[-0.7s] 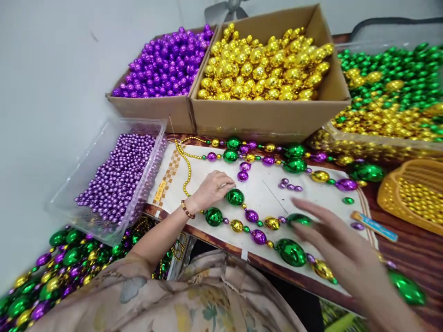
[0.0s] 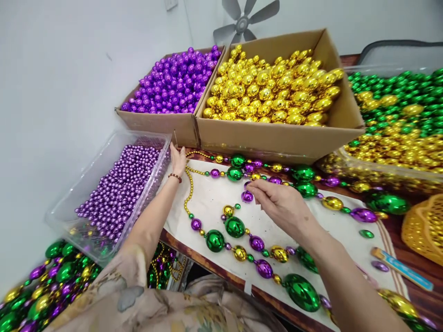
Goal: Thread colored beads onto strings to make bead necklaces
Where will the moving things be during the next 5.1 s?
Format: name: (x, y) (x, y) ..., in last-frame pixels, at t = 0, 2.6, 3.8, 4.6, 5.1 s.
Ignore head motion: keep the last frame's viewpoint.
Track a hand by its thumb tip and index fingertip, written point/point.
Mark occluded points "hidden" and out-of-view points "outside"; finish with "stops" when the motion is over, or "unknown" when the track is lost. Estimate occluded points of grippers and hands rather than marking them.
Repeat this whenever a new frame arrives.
left hand: (184, 147)/(180, 144) (206, 192)/(206, 194) (196, 193)/(195, 196) stops
right hand: (250, 187)/(249, 194) (305, 208)/(296, 208) unknown

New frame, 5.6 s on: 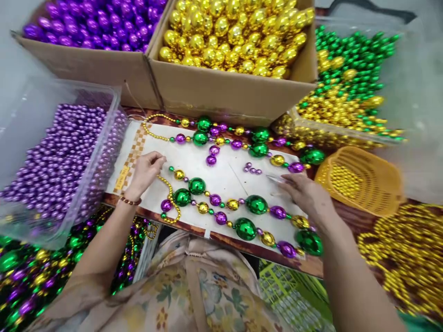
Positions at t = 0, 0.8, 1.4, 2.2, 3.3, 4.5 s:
left hand: (165, 159)/(164, 165) (160, 157)/(158, 160) (161, 157)/(159, 159) (160, 157)/(158, 159) (154, 151)/(151, 152) (142, 149)/(140, 154)
right hand: (281, 184)/(280, 180) (170, 159)/(168, 163) (166, 161)/(161, 160) (171, 155)/(169, 156) (166, 164)/(171, 170) (183, 153)/(183, 158)

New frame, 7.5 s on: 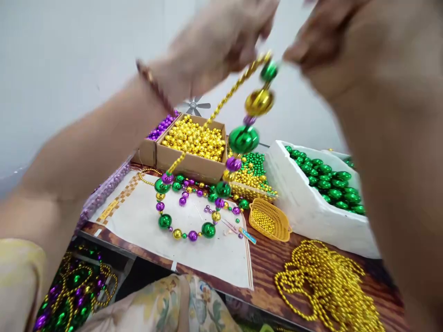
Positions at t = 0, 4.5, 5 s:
green, purple and gold bead necklace: (215, 189) (247, 208) (212, 222)
loose purple oval bead: (183, 201) (195, 215) hidden
left hand: (249, 37)/(249, 51) (192, 219)/(194, 216) (217, 172)/(216, 170)
right hand: (300, 19)/(299, 32) (281, 124)/(281, 136) (210, 157)/(218, 170)

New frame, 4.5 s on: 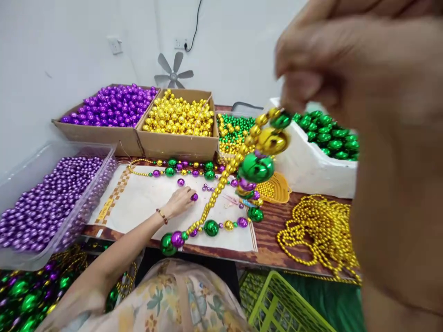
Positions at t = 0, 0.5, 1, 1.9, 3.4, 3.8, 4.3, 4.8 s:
green, purple and gold bead necklace: (232, 189) (200, 209) (195, 205) (203, 206) (201, 206) (203, 208) stops
loose purple oval bead: (195, 196) hidden hidden (152, 191) stops
left hand: (190, 201)/(193, 198) (196, 150)/(197, 148) (184, 164)/(181, 165) (189, 189)/(182, 190) (178, 193)/(177, 196) (178, 189)/(176, 191) (181, 193)/(177, 191) (185, 194)/(180, 195)
right hand: (262, 54)/(264, 76) (185, 134)/(197, 148) (179, 148)/(180, 155) (187, 192)/(184, 195) (182, 190)/(182, 195) (181, 193)/(181, 200) (190, 197)/(187, 202) (181, 189)/(177, 194)

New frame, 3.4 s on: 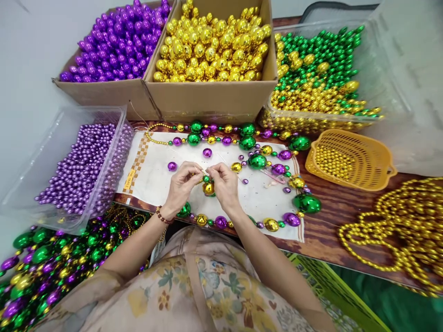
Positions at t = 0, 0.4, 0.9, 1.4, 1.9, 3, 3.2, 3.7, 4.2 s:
left hand: (204, 174)/(202, 177) (204, 169)/(201, 170) (207, 172)/(203, 168) (213, 175)/(206, 174) (208, 180)/(202, 177) (200, 166)/(193, 167) (201, 165)/(193, 166) (209, 178)/(202, 172) (207, 177)/(198, 177)
right hand: (209, 168)/(209, 174) (208, 171)/(208, 179) (220, 177)/(216, 183) (208, 166)/(202, 171) (209, 188)/(202, 191) (235, 186)/(235, 189) (220, 195)/(219, 199) (227, 180)/(227, 183) (204, 166)/(197, 165)

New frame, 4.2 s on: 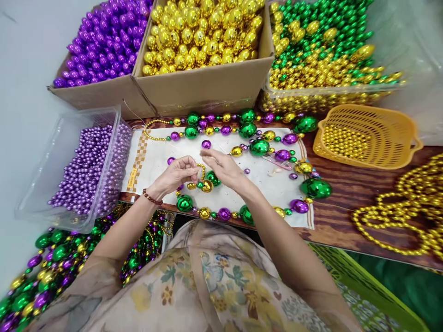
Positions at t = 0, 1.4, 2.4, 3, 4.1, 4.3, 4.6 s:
green, purple and gold bead necklace: (239, 184) (236, 184) (239, 185) (235, 184) (227, 190) stops
pink thread snips: (280, 164) (280, 164) hidden (266, 159) (200, 183) stops
left hand: (203, 169)/(195, 170) (191, 164)/(184, 166) (201, 181)/(195, 181) (196, 166)/(189, 166) (200, 167)/(194, 171) stops
right hand: (201, 159)/(195, 158) (225, 177)/(226, 180) (198, 159)/(198, 163) (273, 163)/(273, 165) (206, 187)/(202, 189) stops

